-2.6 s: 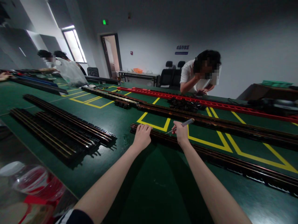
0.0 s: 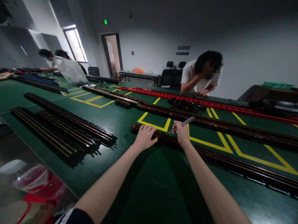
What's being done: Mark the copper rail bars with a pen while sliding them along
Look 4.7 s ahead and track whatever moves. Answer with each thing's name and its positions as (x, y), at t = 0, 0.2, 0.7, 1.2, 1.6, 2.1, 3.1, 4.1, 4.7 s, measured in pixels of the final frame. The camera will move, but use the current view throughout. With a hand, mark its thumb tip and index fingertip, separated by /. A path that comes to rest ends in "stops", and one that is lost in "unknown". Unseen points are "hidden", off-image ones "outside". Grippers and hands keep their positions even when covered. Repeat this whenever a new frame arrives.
long black rail with copper bars: (212, 157) (212, 157) (212, 157) (213, 157) (212, 157) (209, 155) (207, 155) stops
left hand: (156, 137)/(156, 131) (156, 137)/(156, 131) (156, 137)/(157, 131) (157, 137)/(157, 131) (154, 135)/(157, 131) (149, 133)/(156, 130) (146, 133)/(155, 130) (150, 134)/(155, 131) (154, 135)/(156, 131)
right hand: (174, 121)/(173, 128) (174, 121)/(173, 128) (174, 121)/(173, 128) (172, 121)/(171, 129) (170, 121)/(170, 127) (168, 122)/(169, 129) (172, 121)/(173, 128) stops

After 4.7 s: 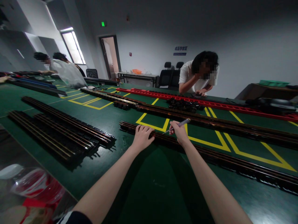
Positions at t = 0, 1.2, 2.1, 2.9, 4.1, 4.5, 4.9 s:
left hand: (153, 136)/(154, 131) (145, 133)/(151, 130) (145, 134)/(153, 130) (152, 136)/(154, 131) stops

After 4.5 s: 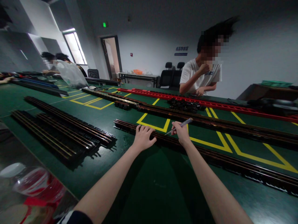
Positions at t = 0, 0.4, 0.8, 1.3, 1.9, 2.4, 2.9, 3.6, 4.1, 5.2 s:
left hand: (155, 137)/(154, 132) (155, 137)/(155, 132) (155, 137)/(155, 132) (150, 135)/(156, 131) (145, 134)/(153, 130) (145, 134)/(153, 131) (145, 133)/(153, 131) (152, 136)/(155, 131) stops

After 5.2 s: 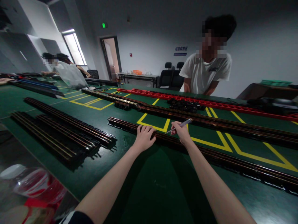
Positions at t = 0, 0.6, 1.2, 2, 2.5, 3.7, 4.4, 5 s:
left hand: (154, 136)/(156, 132) (151, 135)/(157, 132) (146, 134)/(153, 131) stops

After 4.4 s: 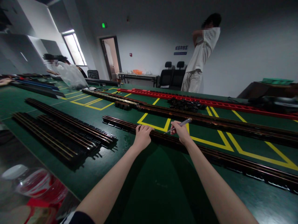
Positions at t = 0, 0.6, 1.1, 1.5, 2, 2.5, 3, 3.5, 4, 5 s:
left hand: (146, 134)/(154, 131) (146, 134)/(154, 131) (146, 134)/(154, 131) (146, 134)/(154, 131) (146, 133)/(154, 131) (146, 134)/(154, 131) (151, 135)/(155, 131) (155, 136)/(156, 132) (150, 134)/(156, 130) (148, 134)/(156, 131)

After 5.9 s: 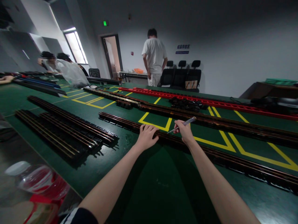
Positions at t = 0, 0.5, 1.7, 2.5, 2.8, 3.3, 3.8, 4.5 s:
left hand: (157, 136)/(159, 131) (152, 134)/(157, 131) (151, 133)/(158, 131) (148, 133)/(157, 131) (148, 134)/(157, 130) (154, 136)/(157, 131) (157, 137)/(158, 131) (158, 136)/(157, 131)
right hand: (174, 121)/(176, 127) (168, 122)/(169, 128) (169, 121)/(171, 128) (172, 122)/(174, 128) stops

